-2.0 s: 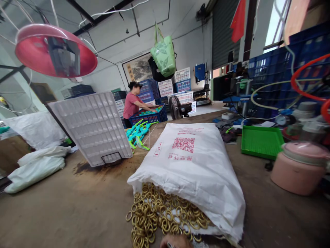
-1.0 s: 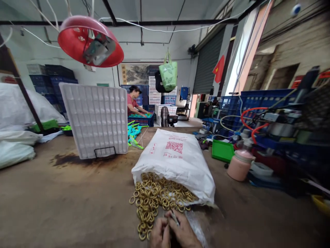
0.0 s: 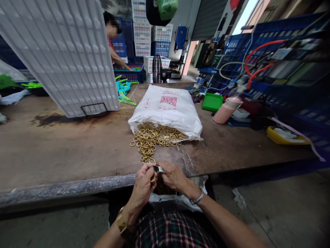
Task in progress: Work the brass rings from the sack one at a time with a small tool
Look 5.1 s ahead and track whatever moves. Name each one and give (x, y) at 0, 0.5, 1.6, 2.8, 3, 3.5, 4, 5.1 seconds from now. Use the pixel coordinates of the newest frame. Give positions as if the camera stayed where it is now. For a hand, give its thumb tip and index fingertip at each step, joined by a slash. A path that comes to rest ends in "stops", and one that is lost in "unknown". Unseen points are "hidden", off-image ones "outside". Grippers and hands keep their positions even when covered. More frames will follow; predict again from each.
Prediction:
small knife with white-wrapped handle: (159, 169) (160, 166) (154, 158) (162, 161) (162, 160) (157, 168) (156, 168) (154, 149)
handful of brass rings: (154, 178) (156, 177) (145, 184) (154, 177) (152, 178) (152, 178) (152, 179) (144, 180)
left hand: (156, 165)/(155, 168) (159, 164)/(157, 170) (148, 170)/(147, 174) (155, 165)/(156, 171) (155, 165)/(154, 173) (153, 164)/(152, 172) (153, 165)/(152, 173) (147, 168)/(147, 170)
right hand: (162, 172)/(157, 173) (164, 168)/(158, 166) (154, 161)/(153, 158) (156, 162)/(159, 168) (157, 160)/(156, 166) (160, 171)/(157, 173) (159, 171)/(155, 171) (154, 149)/(153, 151)

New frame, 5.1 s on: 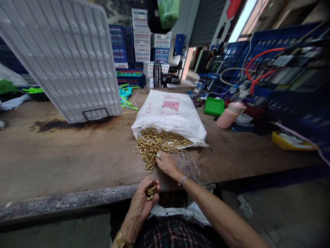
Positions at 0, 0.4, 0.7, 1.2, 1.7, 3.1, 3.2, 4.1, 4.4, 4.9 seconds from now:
small knife with white-wrapped handle: (158, 156) (165, 163) (164, 166) (165, 163) (160, 173) (168, 165) (171, 165) (175, 170) (173, 174) (168, 174)
handful of brass rings: (150, 192) (154, 183) (154, 183) (156, 185) (156, 185) (165, 210) (164, 209) hidden hidden hidden
brass ring: hidden hidden hidden hidden hidden (162, 168) (164, 168) (166, 173) (162, 175) (159, 173)
left hand: (153, 178)/(152, 180) (155, 168)/(153, 167) (154, 168)/(155, 172) (158, 170)/(157, 176) (155, 171)/(155, 177) (168, 194)/(171, 196) (167, 194)/(171, 196) (164, 181)/(164, 184) (160, 172)/(160, 176) (160, 174)/(158, 178)
right hand: (158, 157)/(157, 159) (158, 163)/(158, 167) (157, 165)/(158, 171) (161, 165)/(161, 172) (163, 177)/(158, 176) (164, 164)/(163, 167) (165, 164)/(164, 167) (168, 171)/(166, 171) (167, 174)/(165, 175) (166, 175)/(162, 178)

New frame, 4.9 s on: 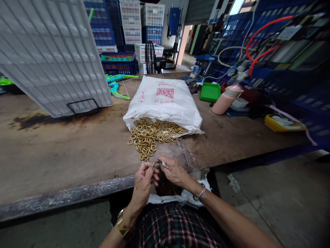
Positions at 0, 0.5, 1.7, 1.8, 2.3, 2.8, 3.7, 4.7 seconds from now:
small knife with white-wrapped handle: (163, 163) (159, 167) (158, 145) (160, 146) (158, 155) (158, 159) (157, 159) (157, 151)
small stack of brass rings: hidden hidden hidden hidden (153, 166) (152, 168) (152, 168) (143, 175)
left hand: (155, 165)/(153, 168) (155, 165)/(154, 170) (149, 165)/(148, 169) (148, 163)/(147, 169) (154, 165)/(154, 164) (154, 165)/(153, 169) (154, 168)/(153, 175) (146, 161)/(145, 163)
right hand: (162, 164)/(157, 167) (163, 172)/(158, 173) (158, 147)/(156, 147) (158, 148)/(157, 149) (153, 165)/(153, 164) (151, 162)/(156, 166) (161, 162)/(157, 161) (155, 153)/(154, 152)

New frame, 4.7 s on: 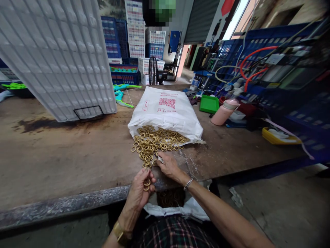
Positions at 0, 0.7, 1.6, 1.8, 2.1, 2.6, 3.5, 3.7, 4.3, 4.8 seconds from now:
small knife with white-wrapped handle: (160, 159) (161, 165) (156, 171) (158, 169) (156, 171) (157, 173) (160, 152) (161, 153) (163, 169) (163, 168)
small stack of brass rings: (147, 184) (153, 176) (153, 177) (153, 175) (153, 177) (153, 178) (149, 184) (148, 185) (156, 182) (158, 179)
left hand: (150, 169)/(149, 171) (155, 168)/(153, 172) (153, 169)/(152, 175) (154, 170)/(154, 177) (153, 168)/(153, 175) (153, 170)/(152, 177) (153, 173)/(152, 173) (153, 171)/(150, 175) (157, 180)/(159, 178) (160, 172)/(160, 179)
right hand: (158, 161)/(157, 160) (156, 165)/(159, 171) (160, 174)/(156, 174) (161, 173)/(156, 174) (160, 174)/(155, 174) (160, 176)/(155, 174) (161, 155)/(160, 152) (162, 156)/(159, 156) (158, 179)/(157, 178) (158, 170)/(162, 173)

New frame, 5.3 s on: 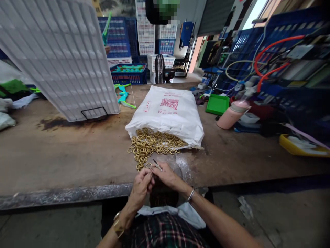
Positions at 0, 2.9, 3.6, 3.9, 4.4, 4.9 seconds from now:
small knife with white-wrapped handle: (157, 165) (158, 162) (157, 164) (156, 164) (157, 162) (151, 171)
small stack of brass rings: (151, 178) hidden hidden (143, 174) (145, 177) (144, 177)
right hand: (151, 168)/(152, 174) (152, 171)/(153, 168) (151, 165)/(150, 167) (150, 165)/(153, 172) (151, 165)/(151, 171) (153, 175)/(150, 175)

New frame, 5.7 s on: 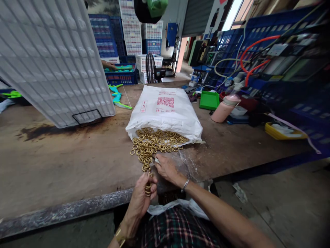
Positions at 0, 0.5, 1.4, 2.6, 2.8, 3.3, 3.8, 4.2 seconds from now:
small knife with white-wrapped handle: (156, 160) (152, 159) (162, 161) (156, 171) (156, 171) (160, 156) (155, 155) (158, 164)
small stack of brass rings: (148, 187) (145, 184) (155, 173) (152, 179) (152, 178) (148, 184) (144, 181) (149, 177)
left hand: (151, 173)/(152, 178) (147, 172)/(147, 173) (155, 166)/(155, 171) (152, 168)/(153, 171) (153, 168)/(153, 173) (151, 171)/(152, 175) (146, 171)/(147, 169) (151, 168)/(150, 172)
right hand: (157, 162)/(155, 162) (155, 162)/(151, 160) (156, 163)/(159, 172) (160, 174)/(155, 173) (160, 172)/(156, 173) (161, 160)/(160, 159) (157, 159)/(156, 156) (155, 166)/(152, 166)

